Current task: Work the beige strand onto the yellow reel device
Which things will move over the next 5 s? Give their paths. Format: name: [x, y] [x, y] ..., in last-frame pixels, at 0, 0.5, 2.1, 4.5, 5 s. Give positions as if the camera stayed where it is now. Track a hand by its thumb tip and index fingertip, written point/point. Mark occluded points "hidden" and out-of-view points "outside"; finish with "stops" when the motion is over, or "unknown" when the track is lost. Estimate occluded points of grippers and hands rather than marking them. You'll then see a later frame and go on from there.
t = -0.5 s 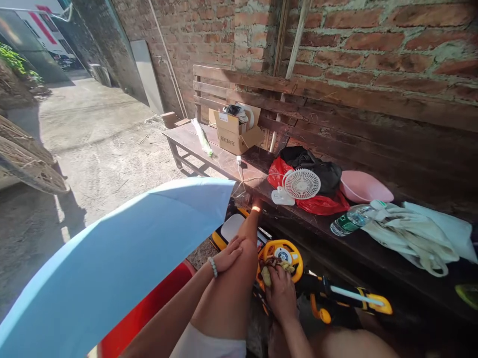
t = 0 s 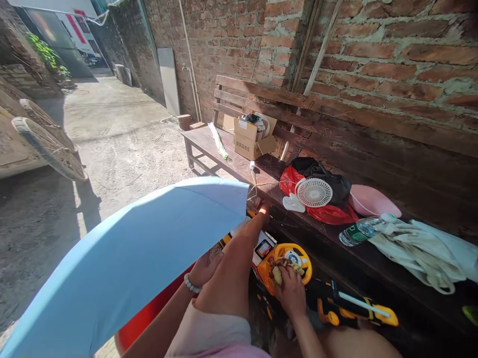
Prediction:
beige and red patterned cloth: [282, 271] [283, 271] [275, 249] [287, 264] [290, 245]
light blue umbrella: [134, 254] [138, 251] [169, 233] stops
right hand: [281, 281]/[278, 267] [281, 283]/[278, 268] [273, 254]/[270, 245] [282, 278]/[278, 267] [287, 256]/[283, 241]

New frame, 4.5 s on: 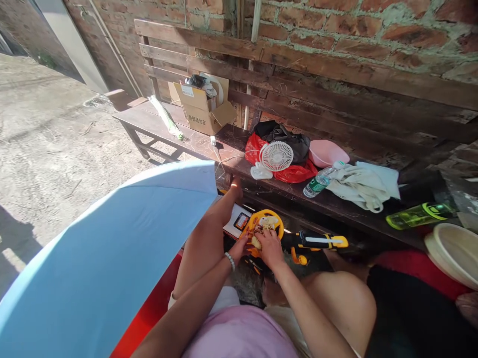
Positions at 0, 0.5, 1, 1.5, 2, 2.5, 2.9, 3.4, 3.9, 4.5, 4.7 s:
beige and red patterned cloth: [261, 231] [262, 213] [280, 230] [262, 247] [258, 243] [245, 247] [255, 238] [252, 244] [250, 250] [251, 223] [267, 211]
right hand: [259, 244]/[255, 236] [261, 224]/[255, 212] [277, 231]/[280, 228] [261, 248]/[262, 237] [263, 252]/[256, 242] [246, 257]/[243, 241] [255, 241]/[254, 230] unknown

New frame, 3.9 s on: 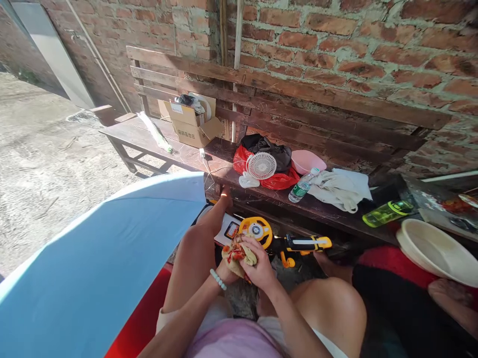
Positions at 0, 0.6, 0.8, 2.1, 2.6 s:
beige and red patterned cloth: [240, 256] [241, 231] [257, 218] [244, 249] [202, 251]
left hand: [244, 246]/[254, 251] [237, 254]/[237, 247] [240, 258]/[239, 252] [239, 243]/[240, 243] [257, 277]/[271, 275]
right hand: [242, 258]/[238, 246] [243, 238]/[237, 228] [258, 228]/[257, 222] [245, 252]/[244, 246] [205, 265]/[200, 252]

